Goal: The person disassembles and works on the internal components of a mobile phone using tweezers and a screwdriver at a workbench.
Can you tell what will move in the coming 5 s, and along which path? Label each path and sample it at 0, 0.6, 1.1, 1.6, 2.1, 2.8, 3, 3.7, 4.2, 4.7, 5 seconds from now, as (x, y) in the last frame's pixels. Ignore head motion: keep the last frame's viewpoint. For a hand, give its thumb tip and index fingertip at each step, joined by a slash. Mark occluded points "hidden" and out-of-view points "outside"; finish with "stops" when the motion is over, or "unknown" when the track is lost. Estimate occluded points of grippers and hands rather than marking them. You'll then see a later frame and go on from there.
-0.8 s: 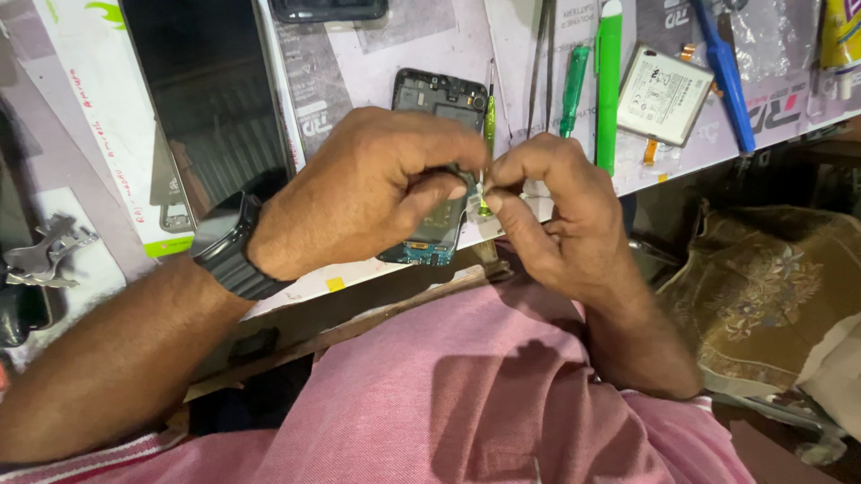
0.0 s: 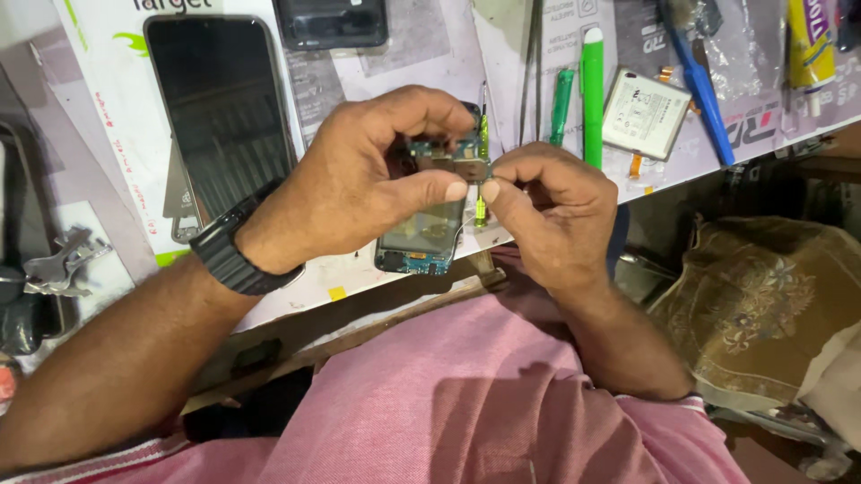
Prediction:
small blue-green phone motherboard: (451, 157) (448, 138) (444, 142) (425, 156) (426, 166) (422, 162) (421, 162) (417, 164) stops
left hand: (463, 194)/(469, 126) (465, 162)/(460, 95) (447, 156)/(463, 110) (428, 163)/(444, 155) (422, 169)/(447, 168) (440, 180)/(432, 169) (442, 182)/(433, 168) (439, 179)/(426, 171) (438, 180)/(425, 172) (440, 181)/(424, 172) (438, 183)/(405, 173)
right hand: (488, 187)/(492, 186) (490, 170)/(490, 167) (474, 188)/(484, 172) (467, 191)/(477, 170) (465, 191)/(472, 172) (467, 194)/(480, 165) (467, 194)/(480, 165) (466, 192)/(494, 152) (466, 191)/(493, 156) (464, 192)/(490, 162) (461, 195)/(489, 165)

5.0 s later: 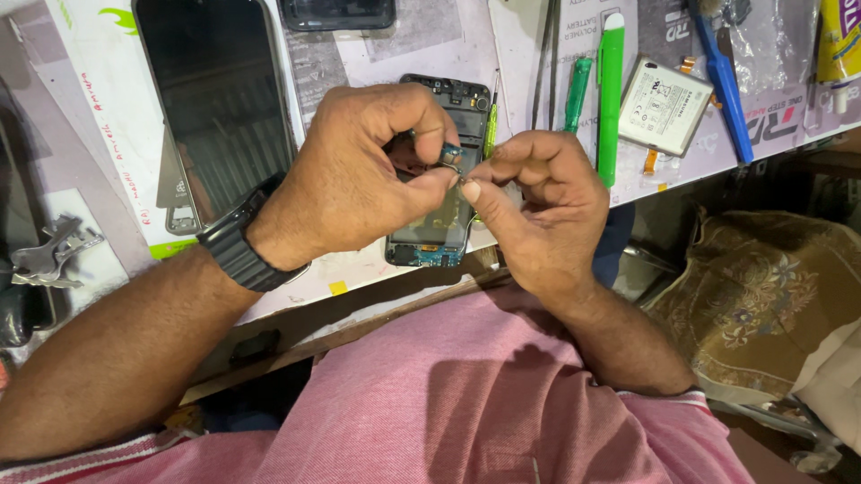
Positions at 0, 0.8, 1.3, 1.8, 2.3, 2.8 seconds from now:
small blue-green phone motherboard: (425, 156) (427, 156) (427, 157) (429, 158) (433, 160) (442, 167)
left hand: (449, 175)/(416, 163) (451, 173)/(432, 135) (453, 173)/(434, 139) (453, 177)/(434, 138) (458, 181)/(459, 155) (456, 174)/(464, 161)

